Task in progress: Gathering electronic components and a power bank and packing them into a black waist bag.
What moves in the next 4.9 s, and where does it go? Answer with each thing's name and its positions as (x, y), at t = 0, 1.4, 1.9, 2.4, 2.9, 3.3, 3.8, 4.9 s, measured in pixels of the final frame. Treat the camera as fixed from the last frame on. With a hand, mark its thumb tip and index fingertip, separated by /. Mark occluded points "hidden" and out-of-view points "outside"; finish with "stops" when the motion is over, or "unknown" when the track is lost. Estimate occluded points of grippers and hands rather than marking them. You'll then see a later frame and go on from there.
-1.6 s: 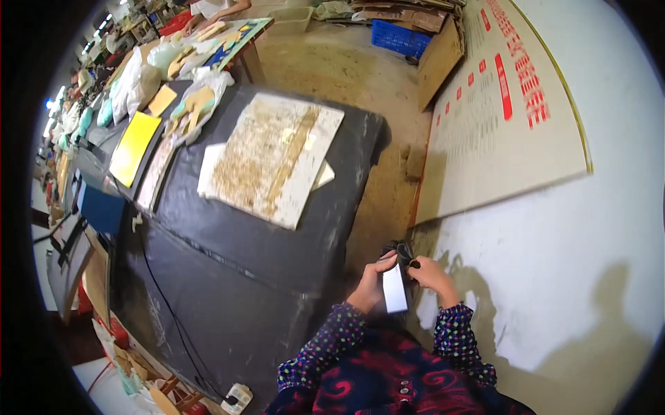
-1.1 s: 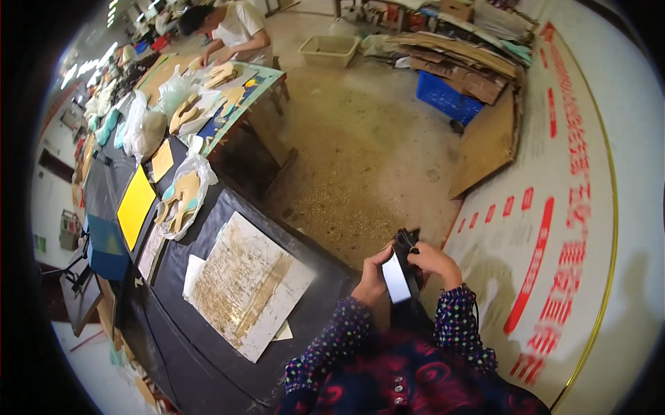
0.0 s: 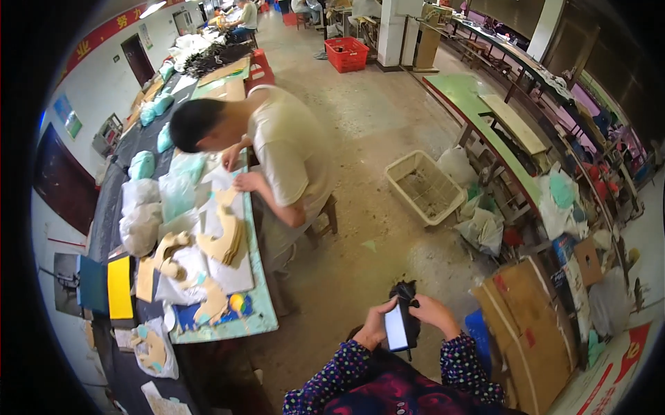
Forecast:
gray power bank: (396, 326) (387, 57) (400, 47) (409, 55) (423, 71) (441, 70) (463, 56) (484, 39)
black electronics box with cables: (405, 297) (391, 57) (399, 46) (409, 57) (421, 76) (441, 74) (464, 58) (486, 39)
small black device with strap: hidden hidden hidden (405, 58) (419, 78) (440, 76) hidden hidden
small black device with strap: (406, 287) (392, 55) (400, 56) (406, 57) (421, 78) (443, 76) (465, 59) (486, 38)
left hand: (393, 298)/(404, 300) (386, 52)/(390, 55) (397, 44)/(400, 47) (408, 53)/(409, 57) (425, 69)/(426, 75) (444, 69)/(444, 74) (465, 56)/(465, 60) (484, 37)/(484, 39)
right hand: (411, 307)/(415, 303) (394, 60)/(397, 63) (405, 48)/(406, 50) (413, 57)/(415, 58) (430, 75)/(430, 76) (446, 74)/(448, 76) (466, 58)/(468, 61) (488, 39)/(489, 41)

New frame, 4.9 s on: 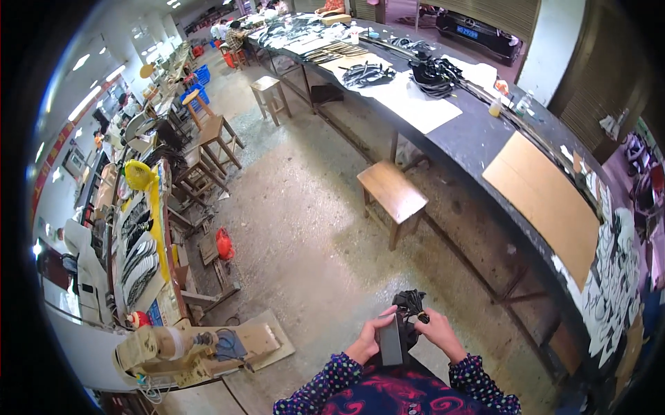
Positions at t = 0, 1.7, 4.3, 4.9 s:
gray power bank: (391, 340) (527, 143) (465, 125) (465, 125)
black electronics box with cables: (405, 314) (542, 173) (491, 161) hidden
small black device with strap: (410, 299) (545, 154) (506, 175) hidden
left hand: (391, 315)/(400, 307) (526, 147)/(523, 157) (404, 156)/(407, 155) (285, 101)/(285, 101)
right hand: (418, 322)/(423, 319) (556, 164)/(556, 166) (486, 179)/(494, 188) (302, 88)/(302, 92)

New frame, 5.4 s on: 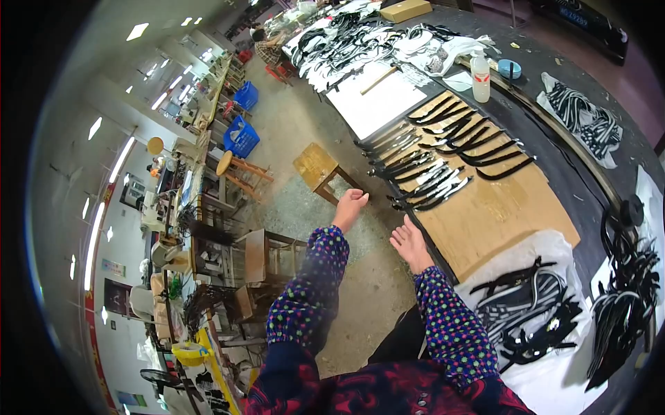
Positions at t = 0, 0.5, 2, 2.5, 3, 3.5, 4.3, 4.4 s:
bunch of black and white strips: (414, 174) (414, 174) (415, 178) (425, 178) (482, 218) (588, 409) (576, 403) (574, 403)
left hand: (368, 195)/(363, 195) (374, 150)/(368, 144) (401, 180)/(397, 187) (414, 187)/(414, 193) (459, 222)/(464, 217) outside/(582, 410) (566, 401)/(564, 394) (564, 400)/(562, 391)
right hand: (405, 215)/(401, 225) (404, 198)/(393, 199) (407, 198)/(397, 199) (420, 198)/(410, 198) (458, 240)/(453, 239) outside (551, 410)/(550, 402) (550, 409)/(549, 401)

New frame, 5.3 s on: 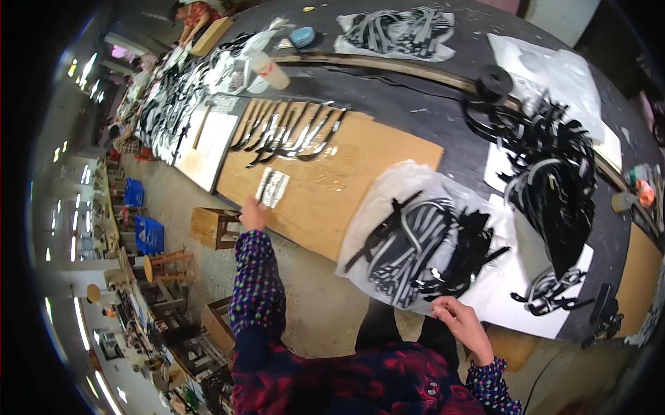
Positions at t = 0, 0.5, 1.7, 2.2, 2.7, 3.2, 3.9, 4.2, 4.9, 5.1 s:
gray power bank: (602, 306) (602, 306) (602, 306) (602, 306) (601, 285) (620, 299) (630, 290) (622, 286) (639, 300) (641, 304)
black electronics box with cables: (610, 314) (610, 314) (610, 314) (610, 314) (611, 307) (625, 306) (632, 311) (636, 318) stops
small black device with strap: (614, 324) (614, 324) (614, 324) (614, 324) (617, 308) (634, 292) (638, 297) (644, 304) stops
single black strip: (264, 187) (520, 286) (505, 296) (505, 296) hidden hidden hidden hidden hidden hidden
left hand: (260, 205)/(254, 204) (483, 297)/(483, 283) (420, 337)/(424, 330) (570, 316)/(565, 305) (595, 278)/(587, 270) (616, 293)/(607, 290) (627, 289)/(625, 281) (621, 281)/(620, 271) (636, 306)/(637, 300) (635, 318)/(636, 313)
right hand: (437, 309)/(434, 305) (455, 333)/(459, 329) (482, 356)/(480, 353) (596, 315)/(593, 322) (596, 307)/(601, 305) (613, 307)/(621, 297) (628, 312)/(630, 303) (649, 311)/(648, 308) unknown

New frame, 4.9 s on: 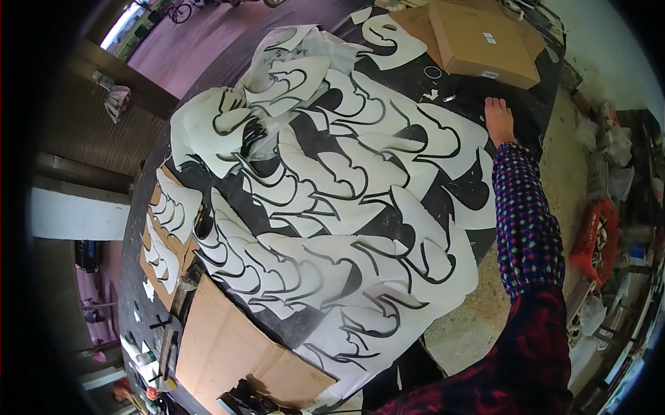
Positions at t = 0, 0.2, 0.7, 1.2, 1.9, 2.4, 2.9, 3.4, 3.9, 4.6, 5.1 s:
gray power bank: (231, 404) (231, 410) (234, 408) (234, 408) (234, 408) (234, 408) (235, 406) outside (236, 409) (215, 404) (214, 403)
black mesh waist bag: (504, 104) (504, 104) (353, 137) (190, 368) (209, 367) (215, 373) (209, 374) (211, 384) (235, 387) (214, 392) (209, 391)
left hand: (235, 411)/(229, 407) outside outside outside (207, 398)/(201, 393) (218, 403)/(211, 398) (210, 395)/(207, 394) (218, 408)/(210, 405) (234, 409)/(229, 406) (211, 407)/(209, 405) (212, 407)/(210, 404)
right hand: (489, 107)/(489, 104) (513, 104)/(511, 97) outside (198, 392)/(192, 392) (200, 366)/(187, 365) (210, 383)/(206, 384) (236, 403)/(235, 389) outside/(224, 407) (229, 398)/(235, 398) (205, 395)/(212, 390) (207, 398)/(216, 395)

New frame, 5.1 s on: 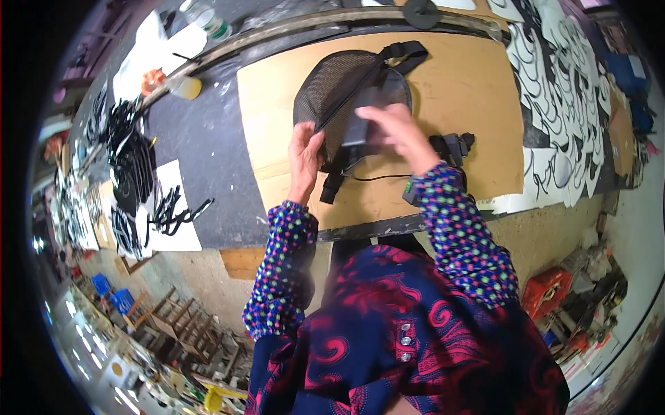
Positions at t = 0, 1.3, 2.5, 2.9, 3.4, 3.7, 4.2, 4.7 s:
gray power bank: (359, 124) (333, 125) stops
black electronics box with cables: (414, 193) (414, 193) (414, 193) (414, 193) (414, 193) (414, 193) (427, 186) (435, 194)
small black device with strap: hidden (442, 149) (438, 147) (426, 153) (420, 156) (426, 143) stops
small black device with strap: (462, 144) (480, 153) (501, 166) (495, 161) (485, 147) (474, 135) (461, 135) (461, 135)
black mesh waist bag: (348, 106) (361, 118) stops
left hand: (321, 132)/(318, 127) (398, 175)/(393, 173) (440, 157)/(424, 131) (430, 165)/(412, 138) (425, 164)/(409, 142) (417, 156)/(404, 137) (403, 184)/(398, 167) (395, 179)/(394, 167)
right hand: (362, 110)/(368, 118) (480, 160)/(483, 146) (504, 180)/(498, 147) (497, 179)/(492, 140) (484, 162)/(485, 135) (469, 146)/(474, 129) (425, 206)/(435, 171) (420, 208)/(428, 171)

